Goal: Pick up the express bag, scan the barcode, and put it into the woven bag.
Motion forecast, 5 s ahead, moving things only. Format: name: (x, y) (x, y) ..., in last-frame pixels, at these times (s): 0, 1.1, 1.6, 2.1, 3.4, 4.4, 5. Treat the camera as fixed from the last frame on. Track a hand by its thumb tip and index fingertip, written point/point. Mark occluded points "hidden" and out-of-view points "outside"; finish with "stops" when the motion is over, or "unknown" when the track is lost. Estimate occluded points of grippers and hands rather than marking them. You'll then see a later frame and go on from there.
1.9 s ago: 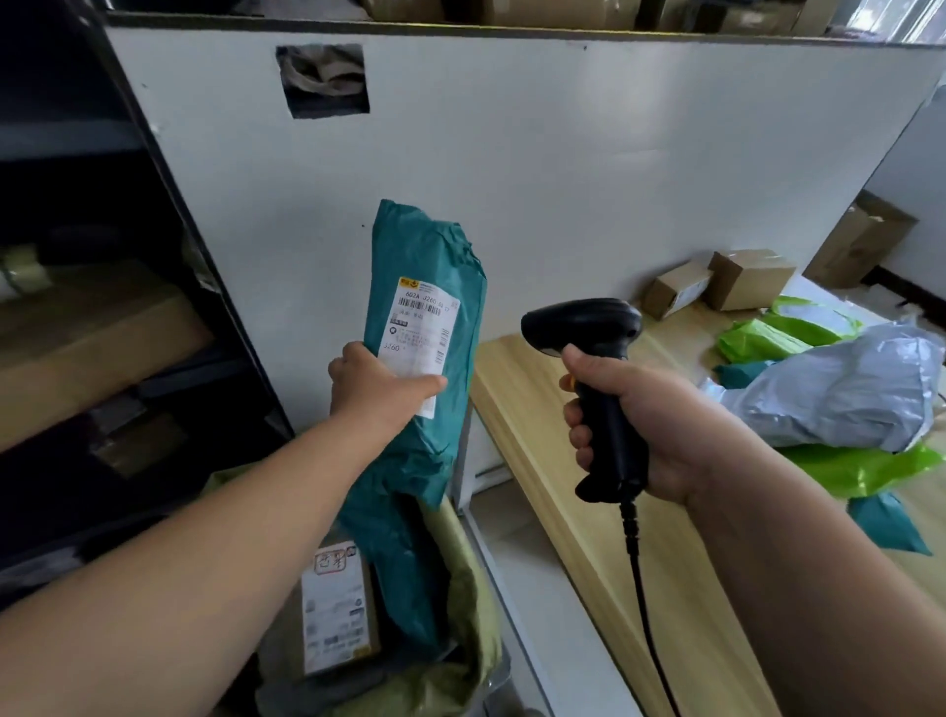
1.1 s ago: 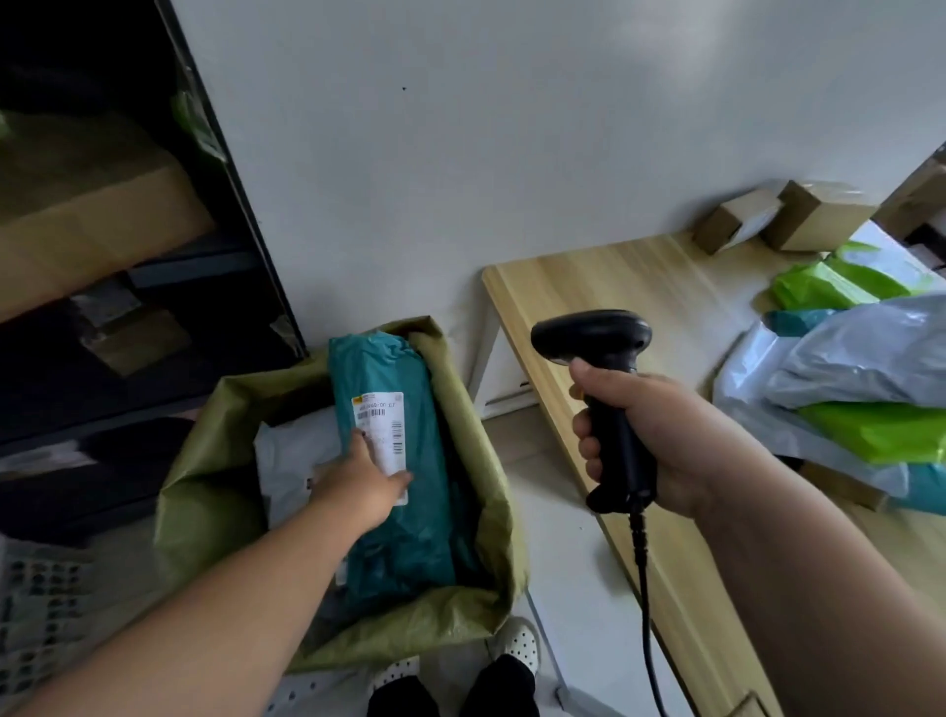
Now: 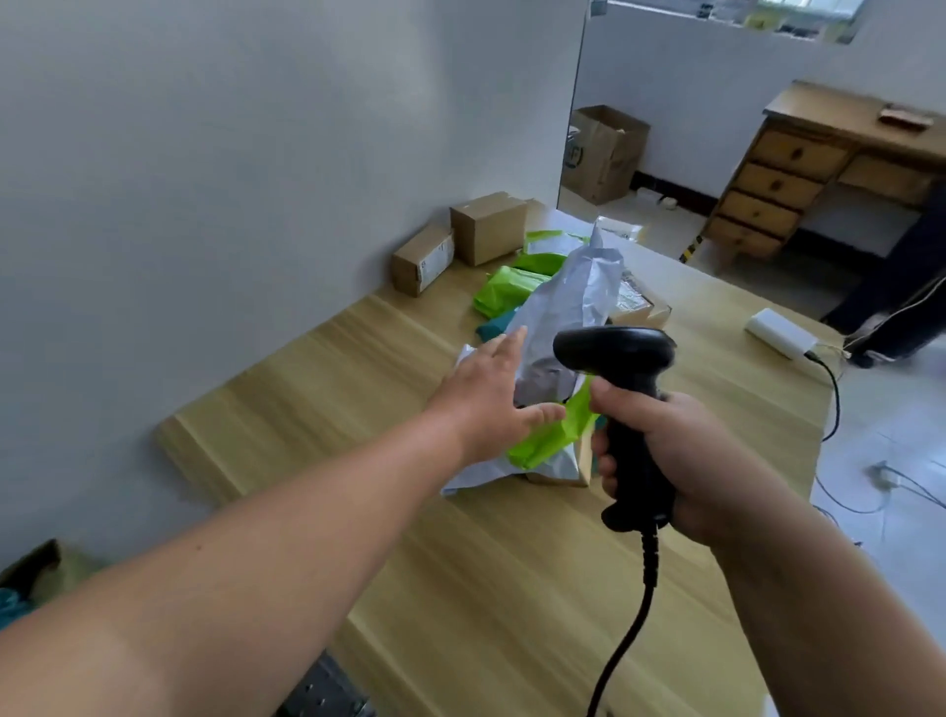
black barcode scanner: (630, 407) (442, 429) (394, 428) (367, 404) (221, 413) outside outside
large pale grey express bag: (565, 318) (361, 443) (368, 457) (345, 436) (159, 410) outside outside
left hand: (564, 405)/(520, 320) (237, 501)/(226, 495) (318, 424)/(266, 437) (298, 421)/(277, 420) (86, 438)/(63, 422) outside outside
right hand: (583, 383)/(590, 412) (401, 414)/(418, 437) (359, 420)/(379, 437) (327, 394)/(348, 413) (110, 397)/(176, 433) outside outside

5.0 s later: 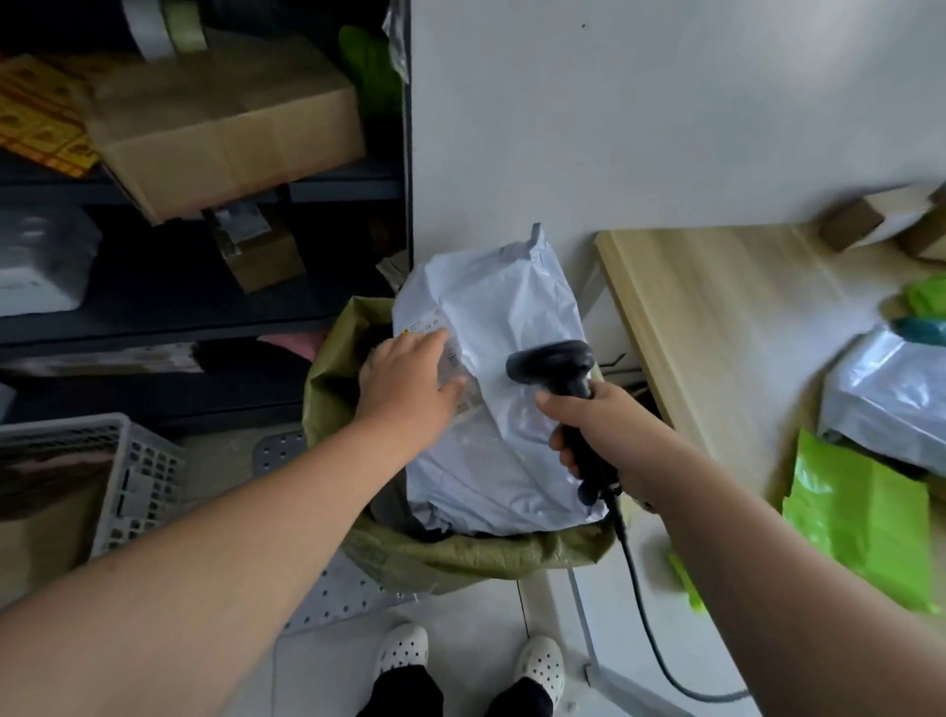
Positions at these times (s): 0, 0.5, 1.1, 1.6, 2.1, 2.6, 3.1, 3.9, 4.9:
black barcode scanner: (572, 405) outside outside outside outside outside outside (647, 299) outside
large pale grey express bag: (495, 392) (502, 358) stops
lime green express bag: (860, 520) (860, 520) (835, 508) (938, 505) outside (913, 280) (802, 239) (375, 284) (417, 382)
left hand: (464, 368)/(442, 321) (803, 448)/(765, 373) outside/(881, 483) (945, 517)/outside outside/(936, 417) (866, 358)/(869, 297) (760, 316)/(735, 253) (394, 336)/(342, 312) (726, 357)/(683, 269)
right hand: (534, 395)/(545, 408) (917, 497)/(931, 524) outside outside outside outside outside (579, 269)/(587, 311) (886, 388)/(871, 412)

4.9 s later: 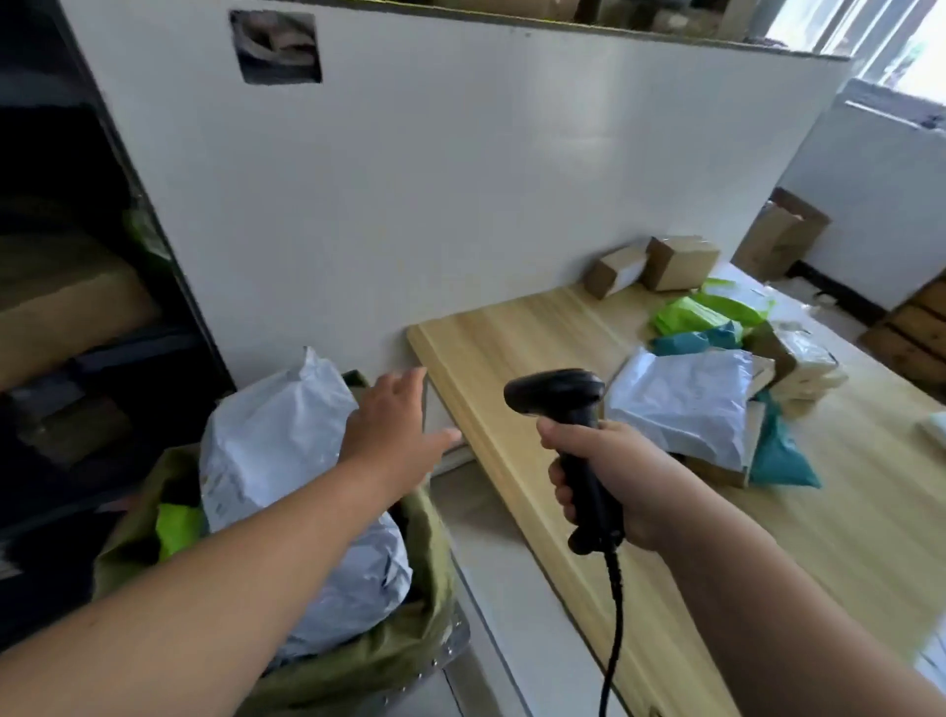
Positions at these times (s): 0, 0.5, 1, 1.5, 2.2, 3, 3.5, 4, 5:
black barcode scanner: (578, 442) (847, 486) (863, 495) (803, 461) (685, 460) (657, 430) (632, 383) (405, 456) (413, 480)
smaller pale grey express bag: (683, 402) (683, 402) (696, 391) (628, 417) (565, 482) (559, 482) (464, 398) (303, 455) (313, 529)
left hand: (460, 424)/(419, 363) (729, 440)/(692, 384) (707, 429)/(688, 414) (596, 415)/(614, 406) (527, 464)/(516, 464) (519, 456)/(525, 450) (432, 403)/(443, 382) (208, 455)/(205, 430) (390, 545)/(385, 486)
right hand: (532, 426)/(542, 443) (805, 458)/(813, 482) (826, 466)/(833, 490) (767, 437)/(773, 460) (645, 442)/(662, 468) (620, 411)/(636, 435) (584, 355)/(590, 391) (334, 431)/(365, 468) (377, 469)/(391, 491)

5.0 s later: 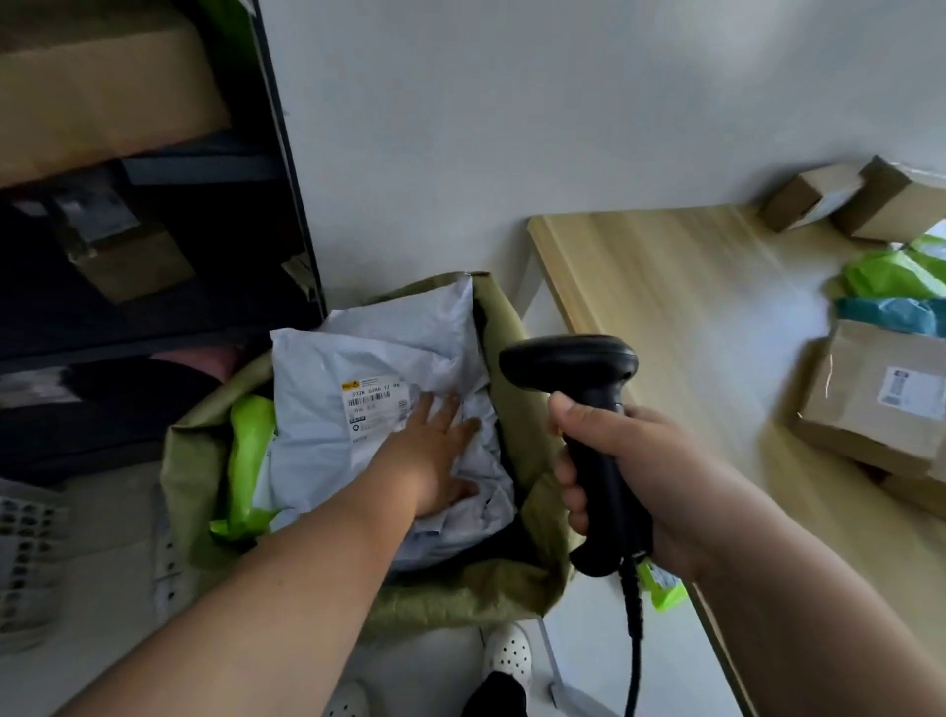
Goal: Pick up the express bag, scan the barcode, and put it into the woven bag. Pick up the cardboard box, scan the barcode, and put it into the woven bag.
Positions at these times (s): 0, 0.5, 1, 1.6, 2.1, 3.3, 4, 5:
black barcode scanner: (591, 432) (728, 450) outside outside outside (908, 429) outside (844, 369)
smaller pale grey express bag: (377, 436) (395, 432) (411, 405) stops
flat cardboard box: (879, 396) (879, 396) (879, 396) (859, 380) (816, 356) (779, 369) (690, 282) (436, 361)
left hand: (478, 483)/(477, 410) (505, 474)/(498, 396) (776, 397)/(750, 310) outside/(858, 368) (876, 370)/(846, 380) (797, 401)/(788, 387) (700, 204)/(711, 182) (346, 296)/(356, 278)
right hand: (540, 403)/(545, 438) (677, 417)/(660, 445) outside outside outside (889, 394)/(878, 402) outside (732, 294)/(725, 366)

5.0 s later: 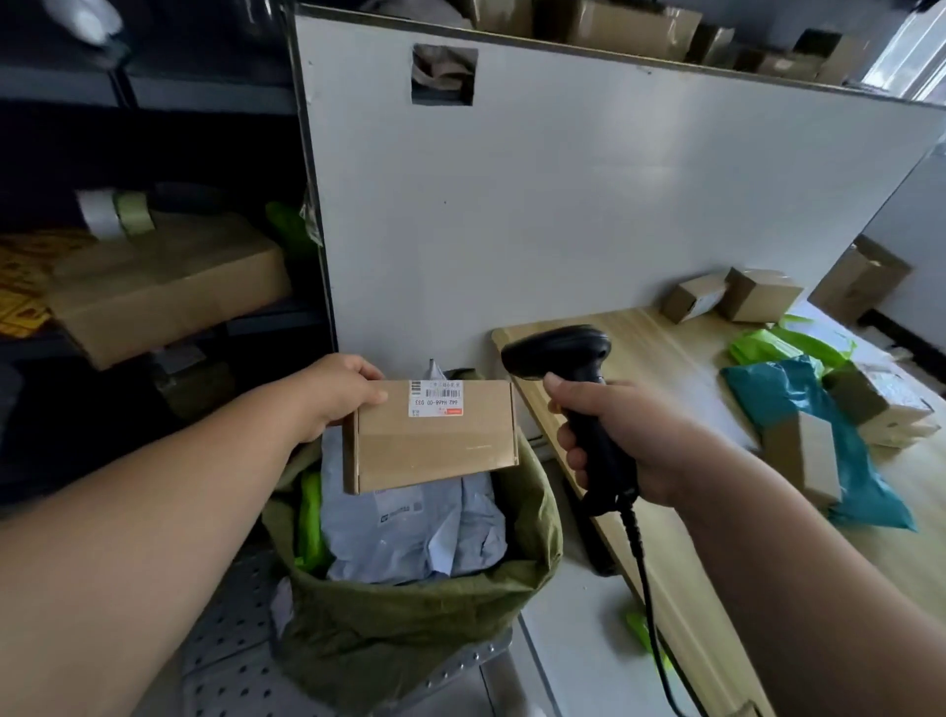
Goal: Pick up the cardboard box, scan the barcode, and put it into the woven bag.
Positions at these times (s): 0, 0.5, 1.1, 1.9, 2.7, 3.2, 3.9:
black barcode scanner: (582, 404) (605, 450) (888, 512) outside (813, 417) (694, 387) (623, 427)
flat cardboard box: (433, 432) (406, 496) hidden hidden hidden (408, 502) (408, 502)
small narrow cardboard box: (803, 458) (803, 458) (803, 458) (801, 455) (634, 336) (519, 317) (443, 405)
left hand: (384, 395)/(389, 385) (399, 452)/(374, 433) (756, 458)/(703, 401) (809, 482)/(768, 462) (619, 382)/(628, 370) (501, 370)/(509, 353) (418, 426)/(424, 424)
right hand: (536, 381)/(549, 408) (561, 431)/(571, 457) (844, 478)/(838, 505) (928, 503)/(924, 526) (771, 390)/(774, 419) (644, 362)/(659, 397) (571, 402)/(581, 434)

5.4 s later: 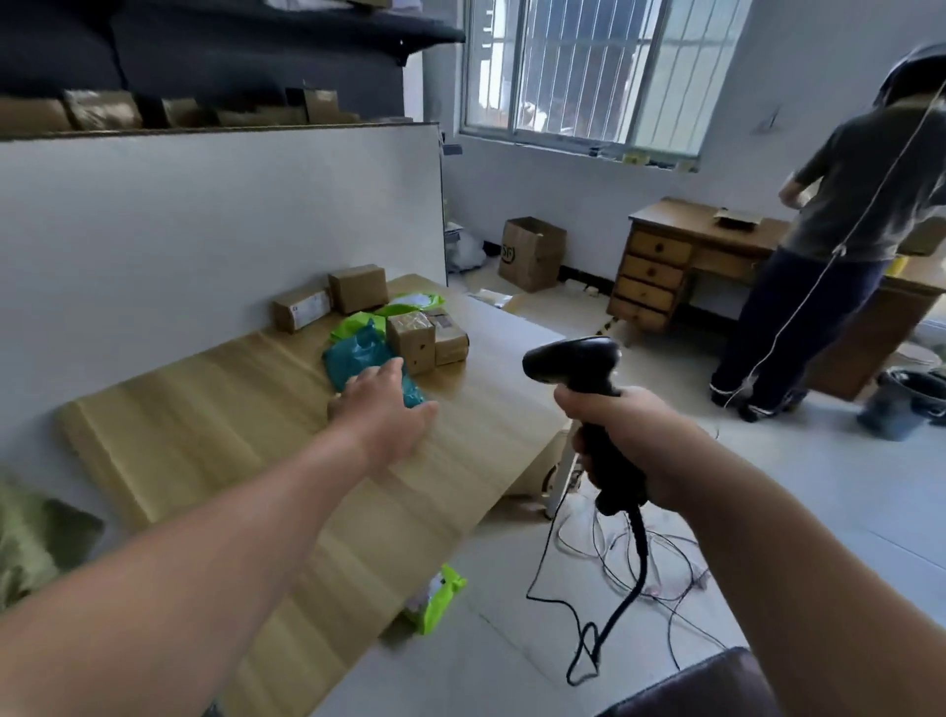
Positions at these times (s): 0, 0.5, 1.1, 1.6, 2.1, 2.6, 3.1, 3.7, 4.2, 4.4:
black barcode scanner: (596, 409) (581, 312) (499, 264) (476, 277) (448, 273) (435, 257) (453, 251) (466, 248) stops
taped cardboard box: (411, 342) (411, 342) (411, 342) (414, 336) (396, 292) (394, 276) (419, 286) (424, 279) (373, 331) (367, 338)
left hand: (437, 395)/(395, 351) (437, 315)/(393, 293) (431, 300)/(393, 279) (434, 320)/(388, 320) (391, 278)/(369, 287) (396, 280)/(373, 297) (387, 248)/(352, 264) (435, 278)/(403, 277) (389, 320)/(354, 324) (388, 324)/(343, 333)
right hand: (551, 392)/(568, 413) (549, 303)/(563, 319) (477, 261)/(486, 271) (459, 278)/(468, 282) (431, 273)/(439, 277) (414, 255)/(413, 261) (436, 254)/(428, 263) (449, 244)/(445, 253) (450, 243)/(461, 260) (447, 244)/(457, 262)

